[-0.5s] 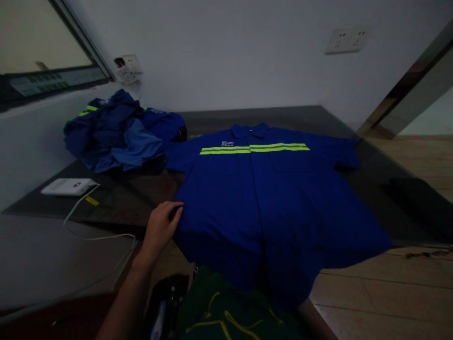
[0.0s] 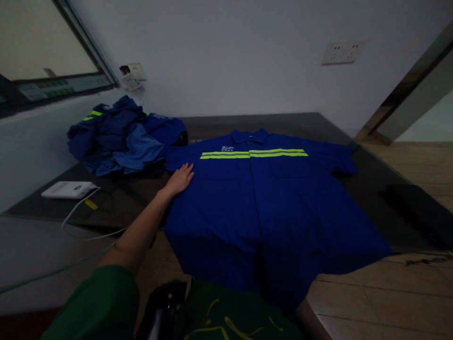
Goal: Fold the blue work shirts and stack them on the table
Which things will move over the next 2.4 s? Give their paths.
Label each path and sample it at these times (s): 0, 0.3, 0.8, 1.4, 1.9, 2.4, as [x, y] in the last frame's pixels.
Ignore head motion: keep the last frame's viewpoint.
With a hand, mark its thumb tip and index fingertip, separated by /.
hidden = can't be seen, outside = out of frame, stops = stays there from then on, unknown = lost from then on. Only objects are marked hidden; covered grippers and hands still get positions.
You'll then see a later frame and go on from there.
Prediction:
blue work shirt with neon yellow stripes: [262, 203] [257, 200] [258, 198] [257, 195] stops
left hand: [194, 173]/[194, 165] [188, 170]/[190, 163] [252, 194]/[255, 180] unknown

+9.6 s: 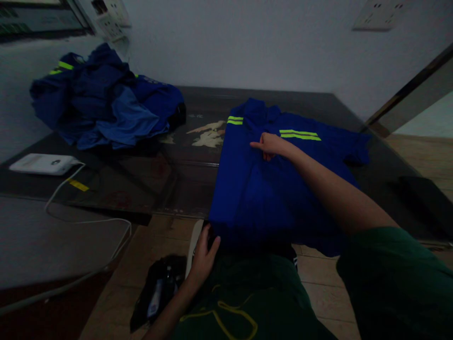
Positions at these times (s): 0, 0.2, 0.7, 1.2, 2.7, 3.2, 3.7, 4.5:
blue work shirt with neon yellow stripes: [275, 179] [276, 180] [278, 180] [281, 181] [276, 179] [272, 178] [270, 164] [272, 164]
left hand: [218, 236]/[213, 224] [220, 229]/[220, 221] [208, 235]/[200, 237] [256, 165]/[256, 153] [258, 159]/[260, 149] [244, 129]/[246, 123] [243, 110]/[246, 104] [246, 107]/[243, 112]
right hand: [250, 147]/[257, 150] [252, 160]/[252, 152] [256, 167]/[254, 158] [254, 201]/[252, 181] [253, 242]/[251, 240] unknown

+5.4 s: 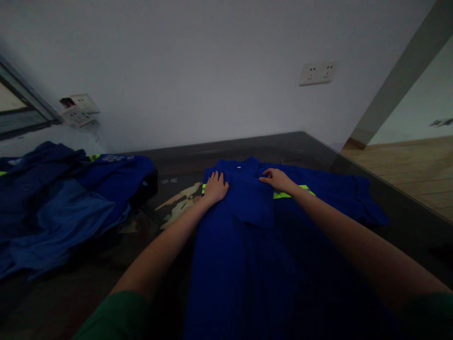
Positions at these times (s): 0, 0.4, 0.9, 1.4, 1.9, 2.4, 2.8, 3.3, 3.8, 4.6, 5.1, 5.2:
blue work shirt with neon yellow stripes: [263, 244] [264, 243] [264, 243] [266, 247] [269, 257] [268, 261] [267, 260] [266, 259] [266, 261] [266, 259] [265, 257] [264, 255]
left hand: [227, 182]/[222, 174] [224, 177]/[219, 170] [209, 172]/[202, 165] [222, 176]/[218, 169] [229, 199]/[233, 188] [226, 206]/[235, 203] [229, 216]/[240, 214] [243, 225]/[243, 221] [245, 222]/[244, 221] [246, 223]/[247, 219] [242, 218]/[239, 201] [238, 212]/[239, 201]
right hand: [261, 178]/[263, 175] [261, 180]/[261, 177] [274, 178]/[267, 169] [252, 201]/[250, 188] [251, 206]/[242, 201] [241, 217]/[236, 216] [248, 216]/[237, 218] [250, 223]/[248, 228] [258, 232]/[252, 229] [258, 233]/[249, 233] [248, 223]/[247, 223] [247, 225]/[246, 224]

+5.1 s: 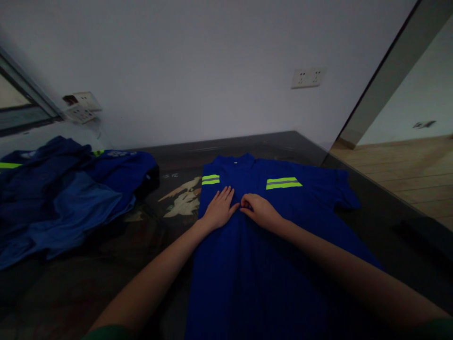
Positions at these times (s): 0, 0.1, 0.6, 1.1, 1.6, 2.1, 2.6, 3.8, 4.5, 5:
blue work shirt with neon yellow stripes: [258, 236] [257, 235] [257, 232] [257, 233] [255, 231] [256, 232] [254, 232] [258, 239] [253, 239] [269, 244]
left hand: [238, 205]/[235, 191] [234, 200]/[236, 191] [230, 174]/[225, 166] [229, 173]/[225, 165] [224, 173]/[224, 167] [228, 174]/[225, 166] [240, 178]/[241, 169] [249, 202]/[251, 189] [240, 197]/[244, 187] [292, 196]/[293, 187]
right hand: [243, 208]/[242, 208] [243, 210]/[242, 209] [243, 211]/[241, 210] [242, 206]/[244, 208] [223, 197]/[229, 198] [229, 197]/[232, 191] [236, 191]/[235, 185] [257, 204]/[251, 192] [257, 212]/[252, 196] outside

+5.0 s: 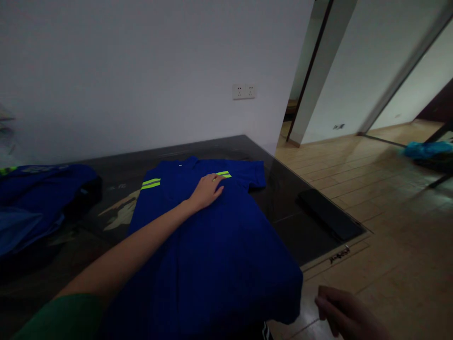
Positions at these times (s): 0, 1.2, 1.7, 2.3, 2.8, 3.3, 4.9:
blue work shirt with neon yellow stripes: [205, 231] [214, 241] [178, 253] [176, 251] [174, 253] [177, 252] [171, 265]
left hand: [222, 188]/[225, 180] [226, 162]/[231, 151] [167, 193]/[171, 184] [168, 196]/[172, 186] [180, 219]/[175, 225] [179, 237]/[179, 252] outside/[208, 307]

